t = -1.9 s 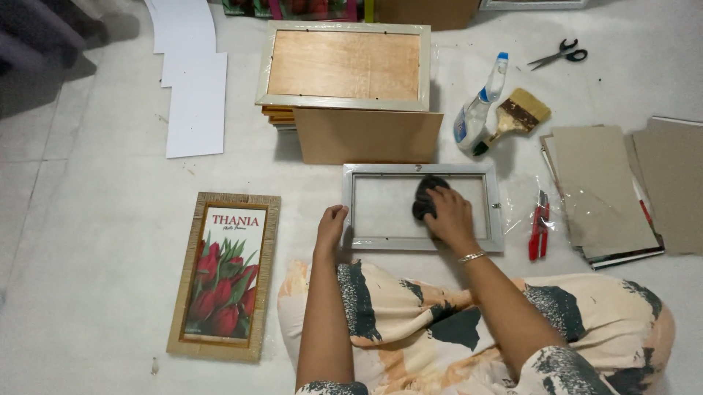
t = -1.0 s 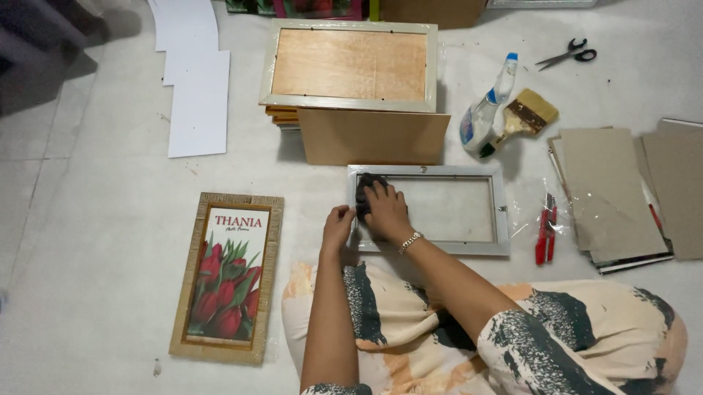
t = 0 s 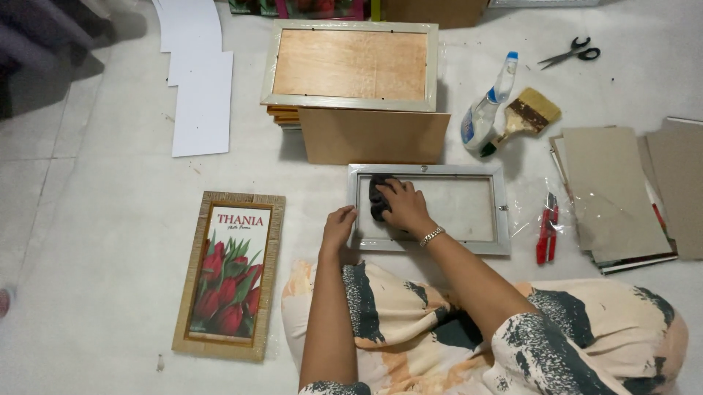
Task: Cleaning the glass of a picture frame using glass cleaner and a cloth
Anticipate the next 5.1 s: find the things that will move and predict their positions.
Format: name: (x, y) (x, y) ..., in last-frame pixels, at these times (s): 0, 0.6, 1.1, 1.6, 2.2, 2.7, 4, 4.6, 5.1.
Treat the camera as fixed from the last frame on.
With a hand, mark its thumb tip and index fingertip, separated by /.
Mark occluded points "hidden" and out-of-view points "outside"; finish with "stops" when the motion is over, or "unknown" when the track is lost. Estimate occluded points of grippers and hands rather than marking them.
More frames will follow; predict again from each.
black cleaning cloth: (383, 196) (430, 195) (473, 200) (430, 200) (380, 209) (479, 199) (389, 207) (385, 220) (447, 217)
left hand: (357, 211)/(354, 208) (356, 210)/(353, 208) (355, 210)/(353, 208) (356, 210)/(353, 208) (357, 209)/(352, 209) (357, 210)/(352, 208) (354, 228)/(344, 221) stops
right hand: (388, 212)/(379, 188) (433, 211)/(429, 186) (470, 210)/(476, 188) (419, 213)/(432, 188) (381, 224)/(373, 201) (477, 212)/(477, 190) (392, 220)/(375, 195) (382, 230)/(373, 232) (447, 226)/(439, 228)

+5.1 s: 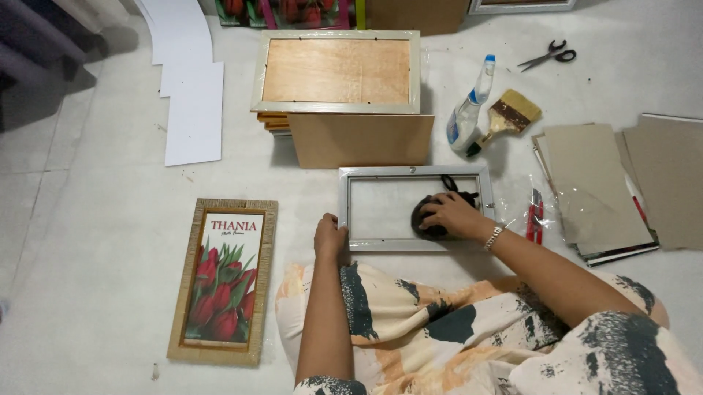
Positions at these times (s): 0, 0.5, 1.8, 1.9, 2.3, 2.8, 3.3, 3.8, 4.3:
black cleaning cloth: (436, 215) (479, 215) (462, 196) (462, 195) (406, 206) (364, 204) (366, 193) (441, 197) (428, 201)
right hand: (436, 224)/(428, 226) (486, 222)/(468, 222) (461, 208)/(460, 185) (461, 208)/(462, 180) (402, 224)/(401, 194) (365, 217)/(356, 191) (367, 203)/(360, 185) (441, 207)/(435, 184) (418, 214)/(427, 191)

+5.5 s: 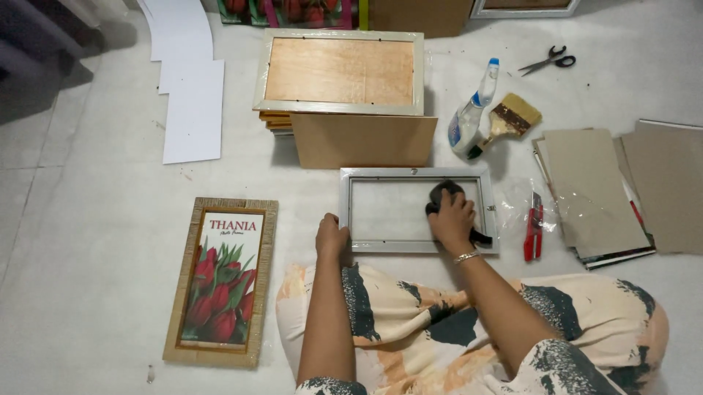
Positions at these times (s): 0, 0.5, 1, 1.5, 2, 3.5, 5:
black cleaning cloth: (446, 204) (367, 219) (458, 219) (377, 222) (366, 201) (412, 199) (449, 206)
right hand: (435, 216)/(445, 191) (373, 236)/(357, 217) (476, 228)/(455, 217) (386, 239)/(365, 223) (365, 212)/(353, 196) (412, 201)/(402, 185) (451, 209)/(447, 190)

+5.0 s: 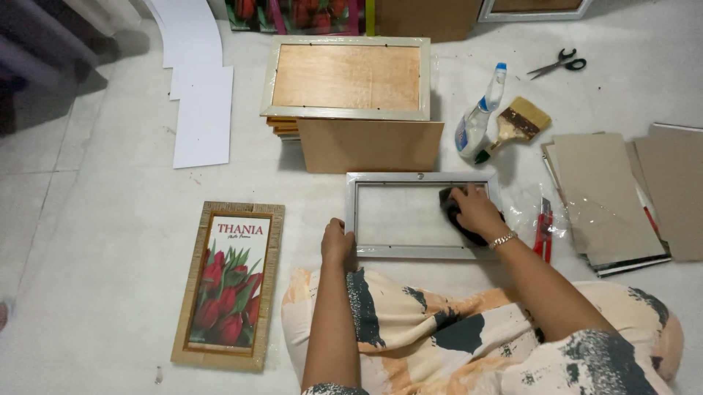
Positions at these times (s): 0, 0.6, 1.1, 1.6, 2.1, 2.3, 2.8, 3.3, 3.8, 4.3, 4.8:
black cleaning cloth: (457, 212) (464, 201) (458, 237) (460, 197) (454, 238) (456, 213) (426, 229) (428, 201) (400, 218) (388, 225) (392, 198)
right hand: (460, 215)/(455, 196) (470, 201)/(465, 187) (459, 238)/(458, 220) (465, 198)/(465, 181) (454, 242)/(447, 221) (456, 214)/(454, 194) (435, 246)/(419, 224) (427, 206)/(424, 185) (408, 225)/(393, 210) (395, 236)/(382, 222) (392, 206)/(386, 187)

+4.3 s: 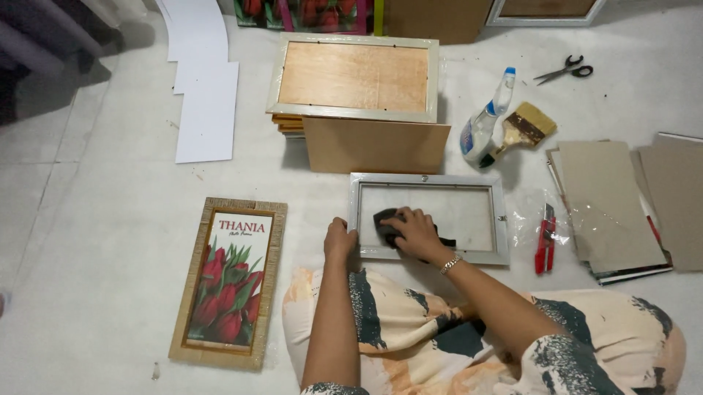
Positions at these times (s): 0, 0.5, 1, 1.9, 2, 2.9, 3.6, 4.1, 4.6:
black cleaning cloth: (392, 227) (397, 200) (380, 234) (382, 220) (385, 206) (408, 201) (451, 202) (458, 225) (461, 230)
left hand: (354, 233)/(345, 228) (355, 232)/(346, 226) (355, 231)/(346, 228) (351, 217)/(348, 228) (351, 217)/(348, 228) (361, 230)/(347, 226) stops
right hand: (400, 239)/(386, 224) (397, 208)/(391, 189) (389, 244)/(375, 233) (388, 227)/(374, 211) (387, 211)/(379, 189) (410, 206)/(404, 186) (452, 203)/(446, 184) (470, 224)/(453, 219) (477, 231)/(456, 220)

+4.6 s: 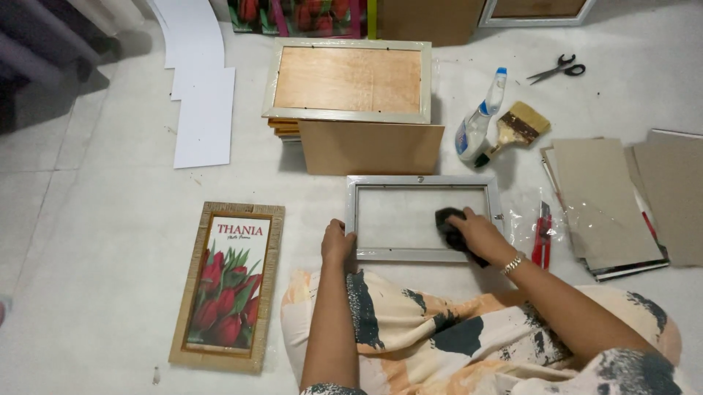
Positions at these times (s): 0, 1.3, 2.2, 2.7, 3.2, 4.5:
black cleaning cloth: (454, 230) (439, 202) (403, 216) (392, 203) (376, 233) (373, 216)
left hand: (353, 235)/(343, 229) (353, 234)/(342, 228) (351, 230)/(343, 229) (348, 223)/(344, 231) (346, 219)/(343, 229) (346, 218)/(343, 229)
right hand: (469, 231)/(449, 221) (444, 207)/(431, 187) (411, 225)/(396, 209) (397, 209)/(385, 191) (388, 236)/(371, 230) (378, 221)/(365, 205)

